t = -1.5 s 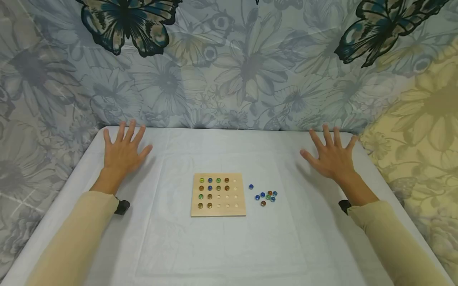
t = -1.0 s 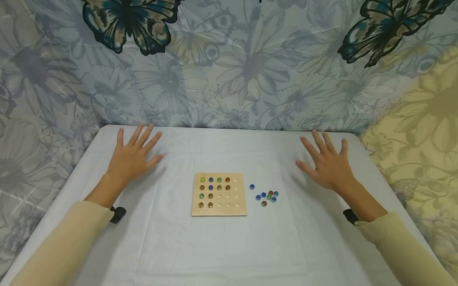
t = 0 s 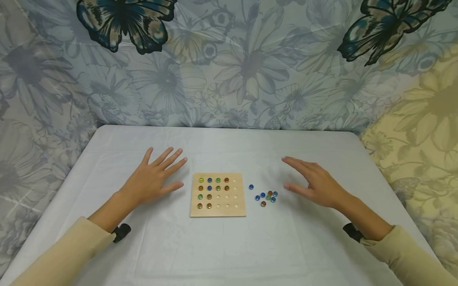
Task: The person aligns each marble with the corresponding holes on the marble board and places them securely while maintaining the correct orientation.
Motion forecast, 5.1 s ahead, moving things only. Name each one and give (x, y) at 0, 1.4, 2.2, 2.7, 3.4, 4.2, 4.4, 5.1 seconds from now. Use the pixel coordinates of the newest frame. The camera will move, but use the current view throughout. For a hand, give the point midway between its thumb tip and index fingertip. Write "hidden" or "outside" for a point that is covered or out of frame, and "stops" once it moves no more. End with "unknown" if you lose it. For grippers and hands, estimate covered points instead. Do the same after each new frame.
light blue marble: (276, 194) (276, 194) (275, 193) (270, 186) (248, 179) (235, 178) stops
left hand: (189, 172) (202, 190) unknown
right hand: (291, 173) (279, 190) (280, 192) (274, 183) (252, 177) (239, 177) (238, 177) (258, 177)

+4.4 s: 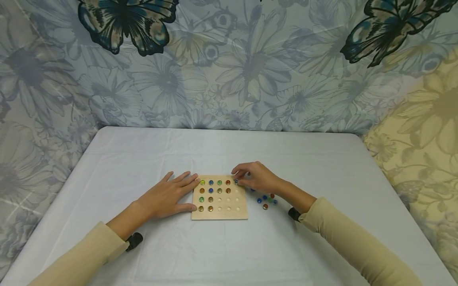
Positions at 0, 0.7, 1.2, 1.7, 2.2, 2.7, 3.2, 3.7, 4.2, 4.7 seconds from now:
red-brown marble: (272, 195) (272, 195) (272, 195) (272, 195) (272, 195) (269, 192) (255, 185) (243, 185) (236, 187) (236, 190)
right hand: (240, 180) (259, 179) (274, 189) (278, 194) (277, 195) (273, 192) (260, 184) (247, 185) (241, 188) (241, 189)

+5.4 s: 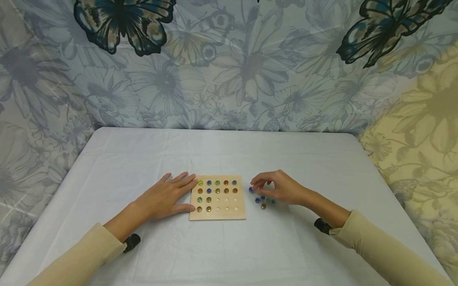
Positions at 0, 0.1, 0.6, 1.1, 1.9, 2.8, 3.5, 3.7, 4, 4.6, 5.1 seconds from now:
light blue marble: (273, 202) (273, 202) (273, 202) (273, 202) (273, 201) (253, 196) (238, 198) stops
right hand: (260, 190) (262, 191) (275, 197) (278, 200) (278, 200) (257, 194) (242, 198) (241, 198) (240, 199) (259, 189) (269, 194)

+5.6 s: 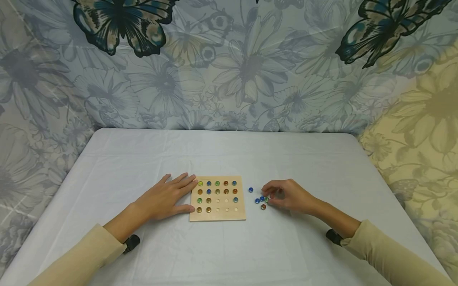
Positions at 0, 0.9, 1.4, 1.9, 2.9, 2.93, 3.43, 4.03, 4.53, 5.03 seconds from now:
green marble: (266, 199) (266, 197) (256, 197) (244, 202) (236, 209) stops
right hand: (271, 199) (270, 194) (261, 195) (249, 202) (241, 210) (241, 210) (253, 195) (266, 197) (266, 198) (262, 193)

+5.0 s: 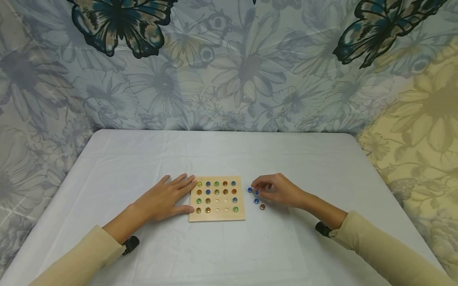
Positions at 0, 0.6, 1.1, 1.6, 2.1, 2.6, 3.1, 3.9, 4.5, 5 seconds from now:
dark blue marble: (256, 193) (241, 192) (229, 197) (226, 199) stops
blue marble: (250, 190) (250, 190) (250, 190) (250, 190) (250, 190) (250, 190) (250, 190) (249, 188) (239, 192) (229, 202)
right hand: (261, 193) (244, 193) (232, 198) (229, 199) (229, 198) (244, 182) (253, 189) (253, 188) (243, 193) (233, 203)

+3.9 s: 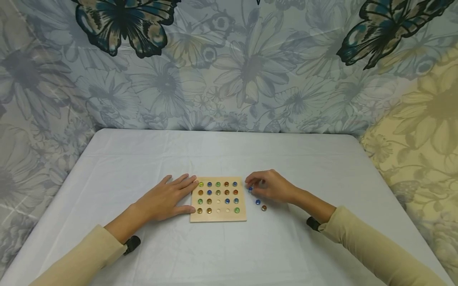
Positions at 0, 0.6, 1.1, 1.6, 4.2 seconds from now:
blue marble: (250, 189) (240, 193) (231, 202) (227, 208) (227, 210)
right hand: (255, 189) (244, 194) (235, 204) (230, 209) (256, 198)

